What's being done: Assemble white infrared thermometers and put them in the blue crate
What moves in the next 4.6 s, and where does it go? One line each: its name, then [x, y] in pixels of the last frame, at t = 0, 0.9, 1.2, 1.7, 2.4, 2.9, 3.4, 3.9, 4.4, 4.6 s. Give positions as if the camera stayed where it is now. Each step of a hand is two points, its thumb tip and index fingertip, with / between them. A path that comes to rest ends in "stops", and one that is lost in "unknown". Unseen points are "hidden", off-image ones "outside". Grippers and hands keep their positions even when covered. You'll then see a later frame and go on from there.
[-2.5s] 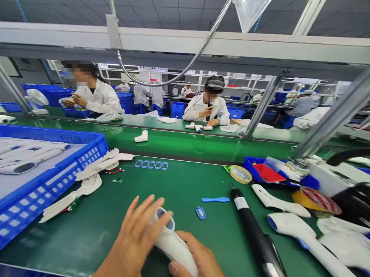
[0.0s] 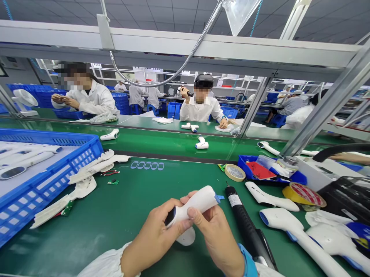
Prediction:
white infrared thermometer: [192, 208] [165, 236] [173, 231] [171, 233] [172, 205] [171, 207] [169, 212] [170, 210] [170, 213] [171, 215]
blue battery cover: [219, 199] [206, 245] [201, 266] [207, 228] [173, 171] [173, 174] [171, 170] [175, 171] stops
pair of green-yellow batteries: [222, 167] [222, 167] [222, 167] [222, 167] [221, 166] [217, 169] [205, 170] [180, 171] [177, 176] [180, 168]
left hand: [191, 220]/[189, 217] [172, 189]/[170, 220] [159, 186]/[163, 203] [188, 226]/[194, 203] [180, 176]/[181, 184] [177, 175]/[179, 187] [173, 170]/[177, 184] [176, 173]/[181, 182] [171, 169]/[179, 182] [172, 169]/[180, 183]
right hand: [190, 206]/[188, 196] [163, 268]/outside [177, 255]/[178, 238] [199, 240]/[192, 221] [219, 158]/[221, 157] [214, 164]/[217, 164] [205, 164]/[206, 164] [177, 173]/[177, 171] [181, 175]/[177, 174] [185, 167]/[183, 163]

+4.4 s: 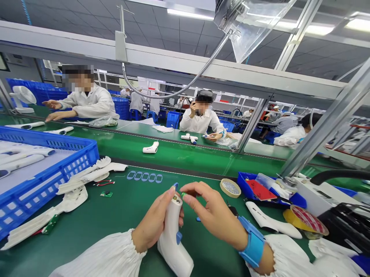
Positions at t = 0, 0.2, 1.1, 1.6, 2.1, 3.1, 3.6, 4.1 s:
white infrared thermometer: [172, 239] [173, 241] [173, 238] [178, 240] [178, 245] [179, 240] [201, 261] [201, 263]
blue battery cover: [175, 185] [177, 187] [178, 192] [183, 236] [191, 250] [211, 264] [220, 270] [220, 272]
black electric screwdriver: [233, 211] [233, 211] [233, 211] [233, 211] [233, 211] [254, 181] [289, 209] [311, 233]
pair of green-yellow batteries: [182, 195] [186, 187] [180, 202] hidden hidden hidden hidden hidden
left hand: [175, 186]/[181, 201] [175, 186]/[182, 202] [176, 189]/[184, 208] [180, 215]/[188, 230] [204, 264]/[207, 240] outside/[218, 266] [208, 230]/[207, 220] [208, 238]/[209, 239]
right hand: [186, 194]/[181, 192] [191, 186]/[189, 181] [181, 203]/[185, 202] [188, 244]/[170, 202] [233, 250]/[219, 221] [244, 171]/[247, 174] [282, 193]/[274, 190] [300, 223]/[283, 213]

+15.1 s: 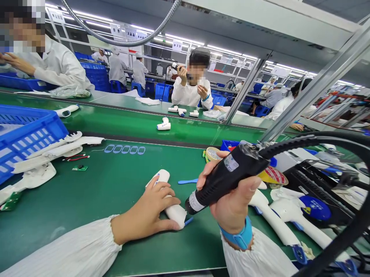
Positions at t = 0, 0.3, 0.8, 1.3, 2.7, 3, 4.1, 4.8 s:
white infrared thermometer: [171, 205] [172, 205] [171, 205] [167, 199] [169, 204] [168, 204] [171, 199] [143, 185]
blue battery cover: [188, 221] [189, 221] [188, 222] [188, 222] hidden hidden [201, 214] [174, 198]
black electric screwdriver: [224, 178] [215, 174] [228, 174] [235, 222] [240, 216] stops
blue plastic pry tool: [188, 182] [188, 182] [188, 182] [188, 182] [188, 182] [188, 182] [188, 182] [190, 191]
left hand: [181, 230]/[183, 205] [182, 231]/[183, 205] [181, 232]/[183, 205] [164, 180]/[156, 164] [169, 187]/[166, 180] [170, 186]/[166, 180] [190, 224]/[195, 209] [155, 193]/[173, 190]
right hand: [259, 178]/[221, 155] [244, 174]/[208, 155] [267, 175]/[221, 153] [243, 233]/[227, 232] [181, 231]/[177, 240] [176, 222]/[173, 227] [262, 215]/[257, 208] [191, 191]/[188, 193]

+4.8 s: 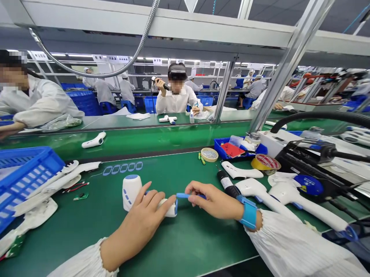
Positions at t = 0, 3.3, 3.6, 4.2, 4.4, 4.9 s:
white infrared thermometer: [145, 200] [150, 183] [155, 183] [185, 130] [175, 147] [176, 156]
blue plastic pry tool: [190, 196] hidden hidden [198, 189] stops
left hand: [158, 206]/[174, 198] [163, 190]/[158, 178] [132, 160]/[143, 161] [150, 173]/[158, 177] stops

